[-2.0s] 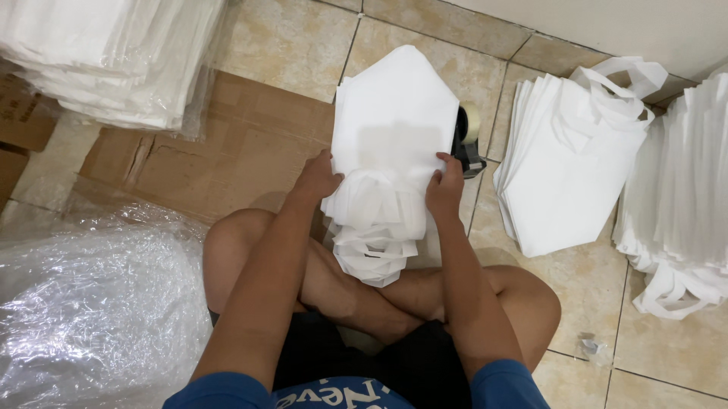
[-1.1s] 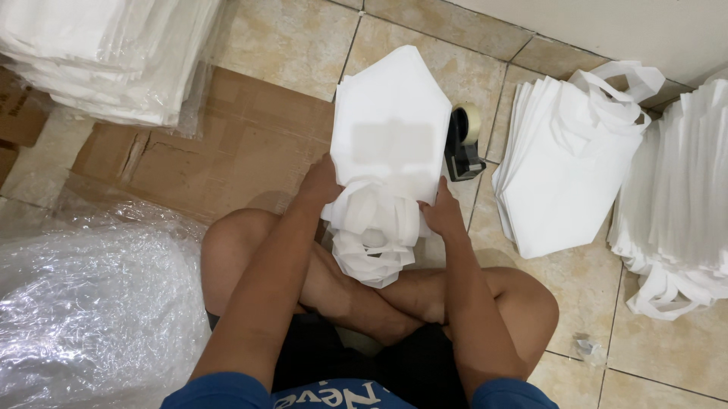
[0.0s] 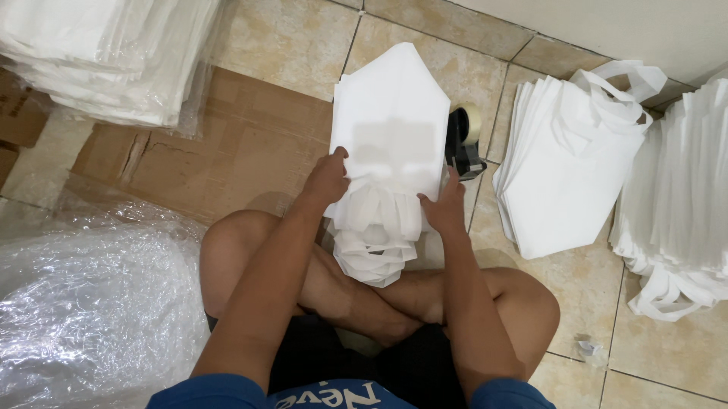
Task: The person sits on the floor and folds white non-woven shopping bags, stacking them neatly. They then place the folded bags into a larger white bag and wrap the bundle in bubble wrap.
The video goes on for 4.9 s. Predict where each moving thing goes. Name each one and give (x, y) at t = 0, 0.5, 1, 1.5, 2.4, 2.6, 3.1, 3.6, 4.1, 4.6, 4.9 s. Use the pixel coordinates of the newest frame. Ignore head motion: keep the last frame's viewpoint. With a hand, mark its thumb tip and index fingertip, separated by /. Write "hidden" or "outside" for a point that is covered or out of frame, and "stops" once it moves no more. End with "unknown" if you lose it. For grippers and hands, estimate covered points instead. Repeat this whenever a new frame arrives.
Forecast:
stack of white non-woven bags: (389, 148) (387, 150) (389, 154) (388, 147) (393, 143) (390, 144) (392, 144) (390, 142) (386, 140) (383, 139) (381, 133)
left hand: (346, 178)/(344, 159) (347, 195)/(351, 187) (346, 197)/(350, 192) (344, 192)/(351, 188) (339, 206)/(341, 200) (347, 224)/(346, 195) (364, 200)/(353, 181) (361, 190)/(353, 188) (358, 187)/(352, 189) (354, 186)/(353, 188) (351, 187)/(351, 187)
right hand: (421, 191)/(446, 168) (409, 266)/(398, 215) (378, 300)/(375, 222) (389, 230)/(401, 192) (398, 216)/(396, 195) (402, 208)/(404, 187) (395, 204)/(418, 184) (397, 197)/(437, 191) (401, 199)/(430, 203) (382, 198)/(406, 194) (363, 206)/(385, 199)

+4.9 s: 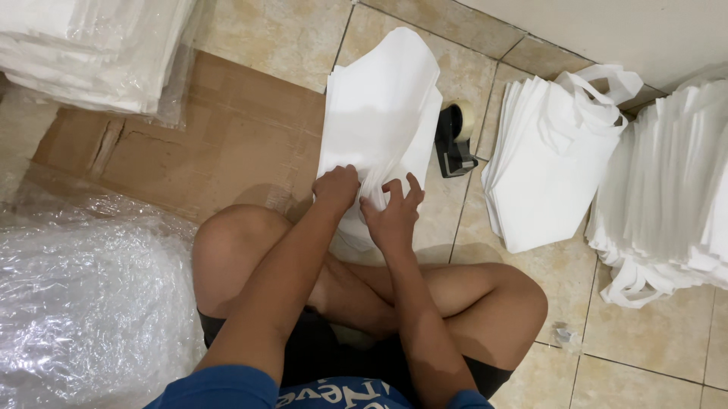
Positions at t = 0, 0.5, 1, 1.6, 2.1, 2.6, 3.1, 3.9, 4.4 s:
stack of white non-woven bags: (379, 127) (385, 132) (385, 133) (384, 132) (412, 132) (432, 127) (500, 146) (407, 152) (404, 121)
left hand: (346, 182)/(346, 181) (351, 182)/(347, 181) (353, 182)/(349, 187) (357, 174)/(348, 154) (399, 212)/(422, 161) (438, 178)/(462, 173) (412, 150)/(422, 114) (374, 127)/(369, 109) (351, 126)/(337, 111)
right hand: (362, 202)/(384, 194) (397, 194)/(414, 193) (372, 180)/(431, 151) (380, 182)/(411, 165) (414, 151)/(447, 140) (456, 147)/(475, 142) (485, 199)/(443, 207) (440, 172)/(462, 147) (430, 177)/(442, 145)

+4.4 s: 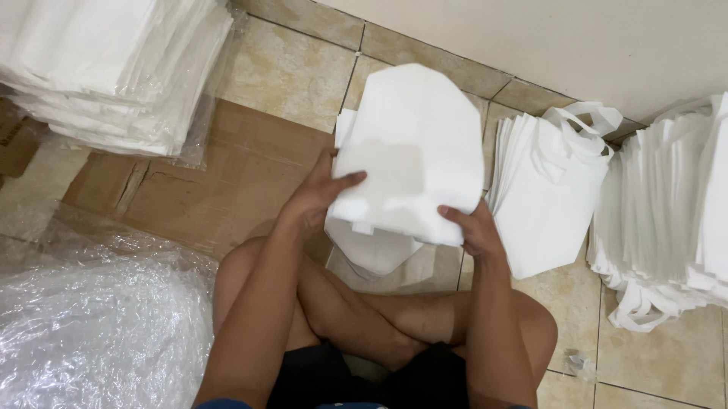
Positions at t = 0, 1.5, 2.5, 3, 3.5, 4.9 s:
stack of white non-woven bags: (409, 161) (389, 181) (390, 179) (383, 181) stops
clear plastic bag: hidden hidden hidden hidden (88, 361) (312, 128)
left hand: (364, 168)/(349, 154) (352, 194)/(336, 174) (350, 196)/(332, 175) (234, 206)/(211, 182) (189, 331)/(153, 326) (435, 166)/(418, 158)
right hand: (437, 211)/(446, 182) (413, 214)/(434, 204) (415, 216)/(442, 200) (256, 221)/(251, 210) (181, 312)/(154, 288) (410, 178)/(419, 155)

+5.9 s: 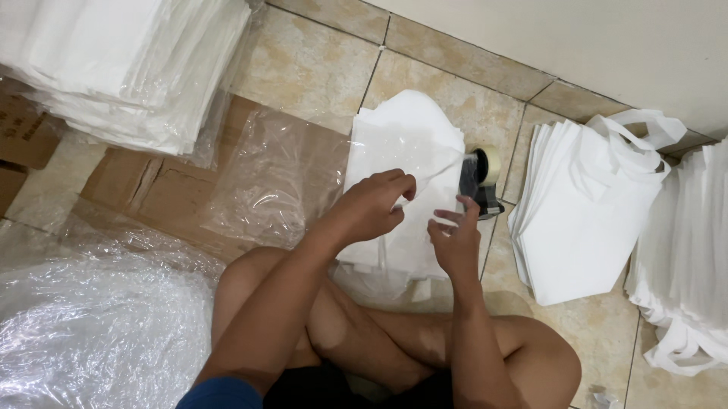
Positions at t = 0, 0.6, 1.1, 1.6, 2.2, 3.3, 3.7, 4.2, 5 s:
stack of white non-woven bags: (405, 185) (400, 191) (400, 184) (403, 188) (405, 189) (416, 181) (417, 181) (424, 188) (431, 187)
clear plastic bag: (324, 191) (303, 182) (312, 190) (310, 188) (299, 159) stops
left hand: (392, 207)/(410, 195) (345, 163)/(348, 142) (436, 290)/(430, 287) (412, 213)/(412, 193) (372, 186)/(345, 164) (395, 185)/(386, 151) (390, 189)/(384, 151) (394, 189)/(386, 147) (406, 198)/(391, 160)
right hand: (431, 222)/(460, 197) (450, 209)/(468, 208) (430, 209)/(463, 197) (429, 211)/(460, 198) (425, 212)/(453, 202) (438, 199)/(457, 195) (445, 206)/(458, 185) (458, 189)/(463, 200) (427, 206)/(471, 202)

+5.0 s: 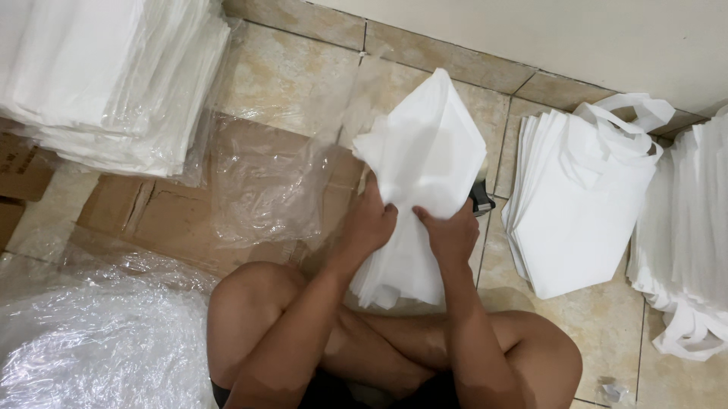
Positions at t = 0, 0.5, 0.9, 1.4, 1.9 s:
stack of white non-woven bags: (415, 189) (420, 197) (414, 203) stops
left hand: (389, 202)/(372, 165) (391, 175)/(371, 150) (383, 175)/(359, 138) (375, 184)/(375, 161) (384, 167)/(369, 152)
right hand: (413, 208)/(457, 200) (437, 217)/(475, 192) (429, 226)/(461, 201) (451, 212)/(480, 182) (423, 215)/(459, 176)

